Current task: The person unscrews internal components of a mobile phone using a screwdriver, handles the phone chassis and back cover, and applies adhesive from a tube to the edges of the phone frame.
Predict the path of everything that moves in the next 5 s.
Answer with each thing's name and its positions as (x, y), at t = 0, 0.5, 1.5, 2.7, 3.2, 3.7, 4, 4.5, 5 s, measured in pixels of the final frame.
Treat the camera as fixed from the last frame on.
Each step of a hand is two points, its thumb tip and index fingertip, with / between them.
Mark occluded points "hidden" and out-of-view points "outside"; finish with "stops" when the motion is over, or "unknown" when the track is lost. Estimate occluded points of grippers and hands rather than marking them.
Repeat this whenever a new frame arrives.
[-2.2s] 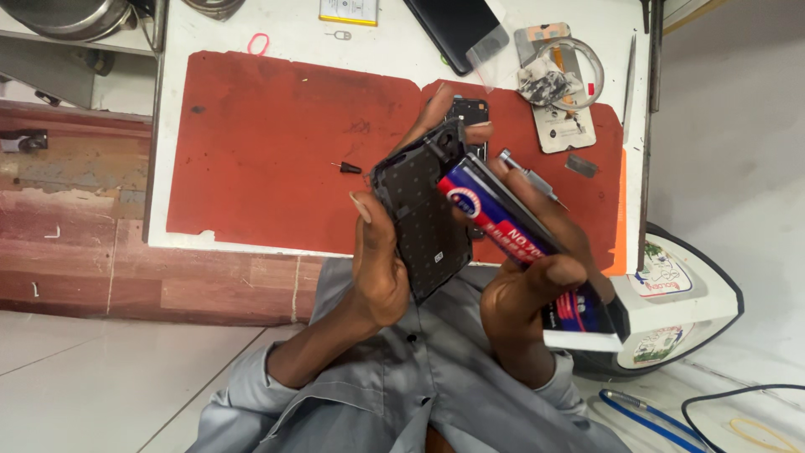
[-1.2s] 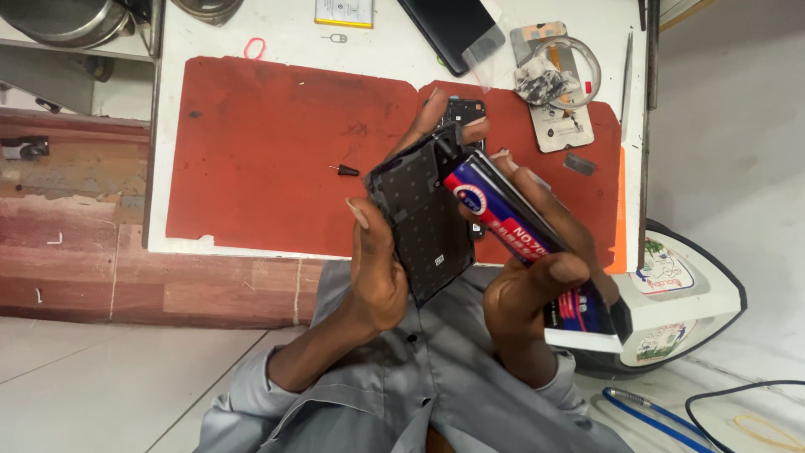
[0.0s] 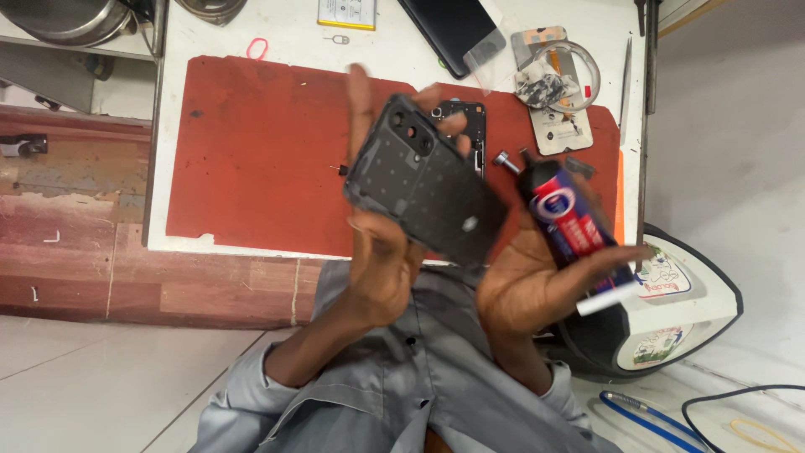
black phone back cover: (425, 184) (487, 222) (458, 178) stops
blue and red adhesive tube: (575, 230) (632, 195) (478, 266) (498, 254) (486, 259) (507, 241) (512, 240) (506, 245) (527, 229)
left hand: (407, 250)/(344, 140) (356, 161)/(495, 167) (402, 131)/(458, 159) (400, 135)/(468, 132) (382, 127)/(480, 114) (384, 125)/(481, 112) (382, 125)/(481, 118) (381, 129)/(480, 116) (377, 129)/(482, 106)
right hand: (645, 255)/(595, 181) (695, 218)/(629, 165) (500, 286)/(468, 204) (527, 276)/(497, 206) (519, 268)/(489, 202) (540, 258)/(508, 194) (551, 258)/(518, 194) (545, 251)/(516, 191) (558, 241)/(531, 191)

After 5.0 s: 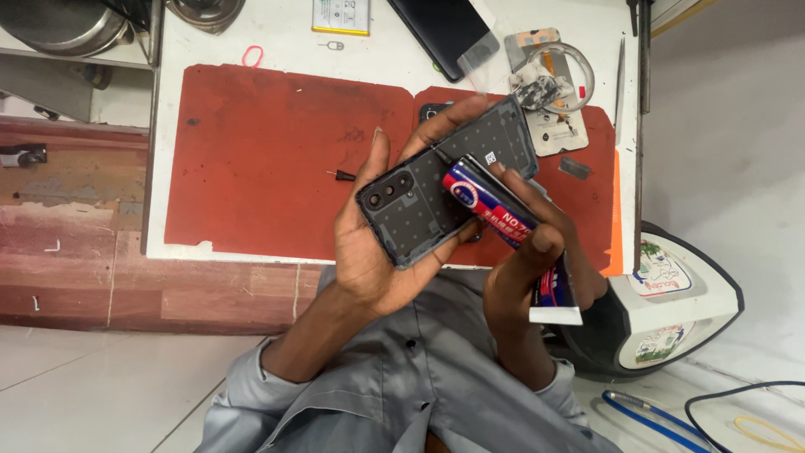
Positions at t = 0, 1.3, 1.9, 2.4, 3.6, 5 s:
black phone back cover: (448, 180) (447, 182) (447, 184) (447, 185) (443, 189) (466, 208)
blue and red adhesive tube: (517, 228) (540, 214) (548, 210) (534, 220) (562, 199) (646, 192)
left hand: (367, 132)/(471, 107) (370, 136)/(464, 107) (370, 132)/(468, 99) (368, 131)/(470, 103) (367, 137)/(468, 101) (410, 233)/(453, 103)
right hand: (547, 240)/(522, 190) (571, 223)/(542, 181) (578, 216)/(546, 178) (573, 221)/(548, 181) (605, 195)/(572, 158) (712, 200)/(634, 148)

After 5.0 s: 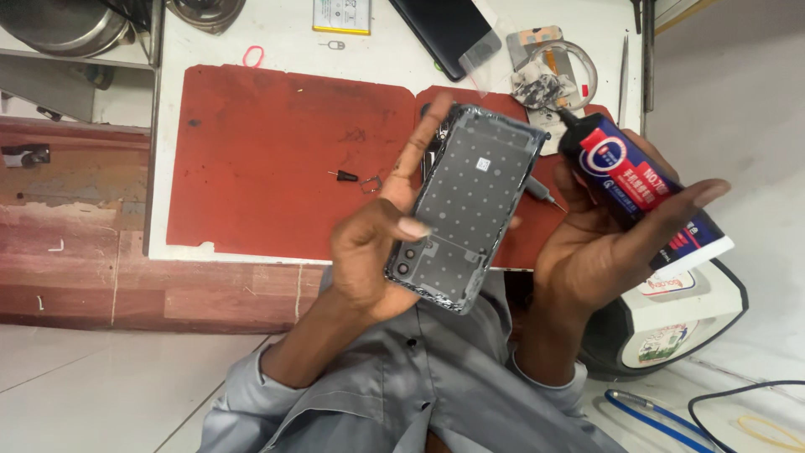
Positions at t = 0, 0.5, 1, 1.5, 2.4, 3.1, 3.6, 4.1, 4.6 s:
black phone back cover: (465, 208) (452, 215) (458, 221) (461, 223) (461, 219) stops
blue and red adhesive tube: (646, 193) (588, 210) (542, 219) (547, 225) (557, 237) (568, 235) (564, 244) (576, 236) (575, 238)
left hand: (408, 233)/(452, 103) (368, 158)/(452, 110) (402, 164)/(463, 121) (407, 170)/(469, 122) (410, 186)/(467, 120) (417, 192)/(461, 128) (420, 195)/(460, 128) (418, 201)/(459, 133) (424, 202)/(471, 132)
right hand: (713, 200)/(635, 148) (642, 207)/(575, 162) (571, 218)/(531, 170) (576, 230)/(536, 175) (602, 241)/(553, 189) (610, 241)/(561, 198) (610, 248)/(564, 201) (621, 240)/(574, 200) (623, 235)/(576, 198)

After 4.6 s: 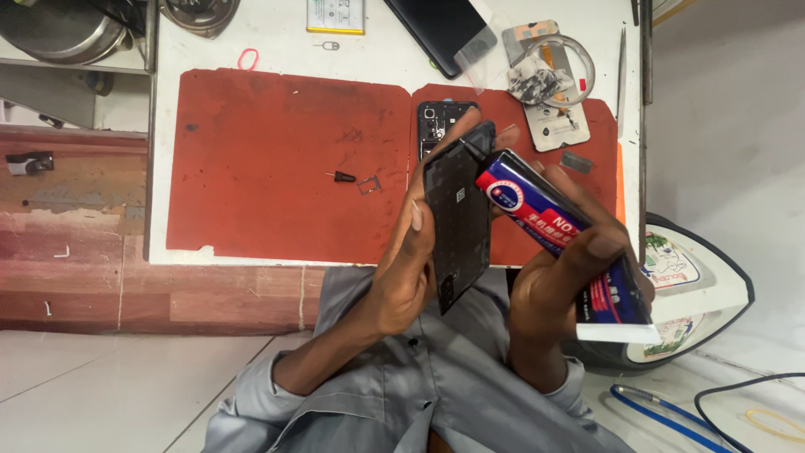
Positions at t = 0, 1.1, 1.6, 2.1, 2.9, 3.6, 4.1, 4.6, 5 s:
black phone back cover: (458, 219) (458, 221) (455, 222) (455, 224) (456, 223) (454, 217) (496, 214) (440, 231) (433, 196)
blue and red adhesive tube: (567, 237) (575, 230) (572, 233) (578, 231) (583, 231) (595, 238) (644, 161) (617, 225) (456, 277)
left hand: (412, 204)/(461, 131) (409, 209)/(461, 134) (405, 213)/(457, 129) (403, 212)/(459, 133) (408, 214)/(461, 131) (417, 232)/(443, 120) (449, 302)/(424, 131) (435, 162)/(496, 131) (422, 135)/(473, 92)
right hand: (615, 233)/(569, 196) (618, 238)/(572, 191) (616, 231)/(576, 192) (614, 235)/(577, 197) (623, 235)/(584, 191) (642, 243)/(610, 200) (674, 175)/(627, 148) (651, 239)/(606, 174) (454, 272)/(445, 221)

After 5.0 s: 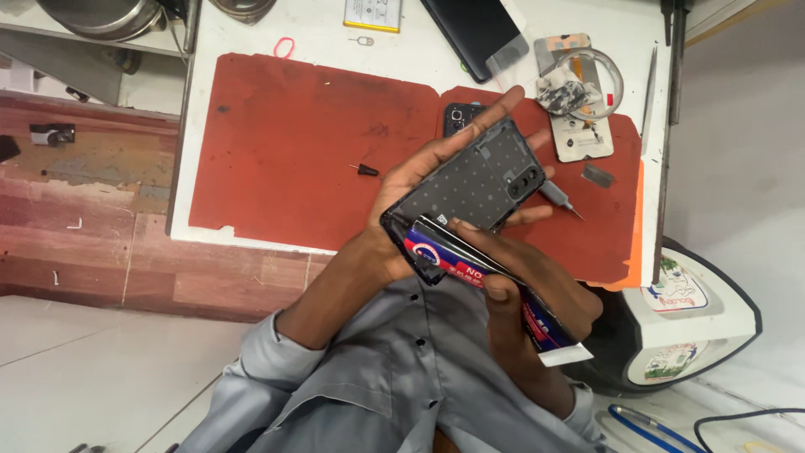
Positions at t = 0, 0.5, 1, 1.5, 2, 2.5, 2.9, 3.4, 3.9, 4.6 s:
blue and red adhesive tube: (491, 279) (494, 282) (498, 277) (499, 277) (500, 274) (502, 273) (507, 272) (518, 263) (511, 270) (530, 256)
right hand: (491, 273)/(480, 223) (492, 269)/(487, 226) (503, 263)/(494, 226) (504, 265)/(492, 228) (508, 259)/(497, 224) (513, 254)/(501, 219) (519, 251)/(508, 219) (530, 245)/(518, 213) (523, 256)/(512, 218) (537, 243)/(528, 212)

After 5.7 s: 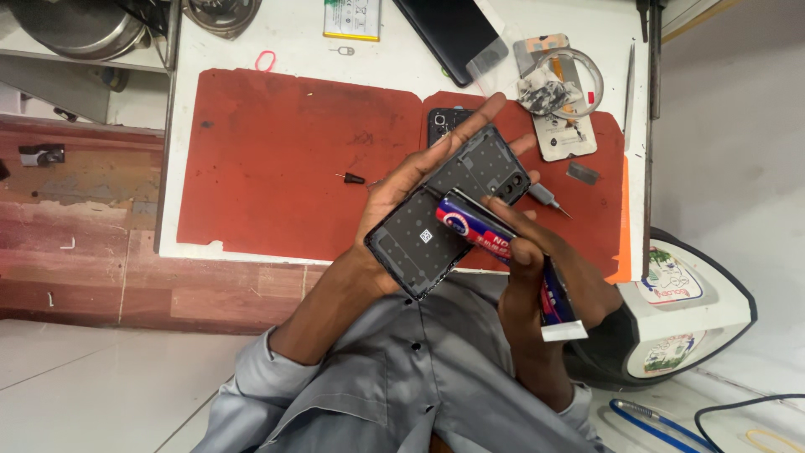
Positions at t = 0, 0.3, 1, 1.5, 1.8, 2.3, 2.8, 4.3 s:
black phone back cover: (448, 211) (450, 211) (447, 213) (446, 214) (445, 215) (445, 217) (444, 220) (438, 229)
blue and red adhesive tube: (509, 253) (512, 254) (520, 244) (526, 239) (527, 239) (532, 239) (534, 242) (558, 233)
right hand: (515, 239)/(509, 201) (518, 240)/(509, 201) (528, 241)/(513, 199) (536, 219)/(525, 187) (535, 231)/(526, 200) (539, 230)/(529, 197) (541, 225)/(534, 193) (571, 212)/(563, 184)

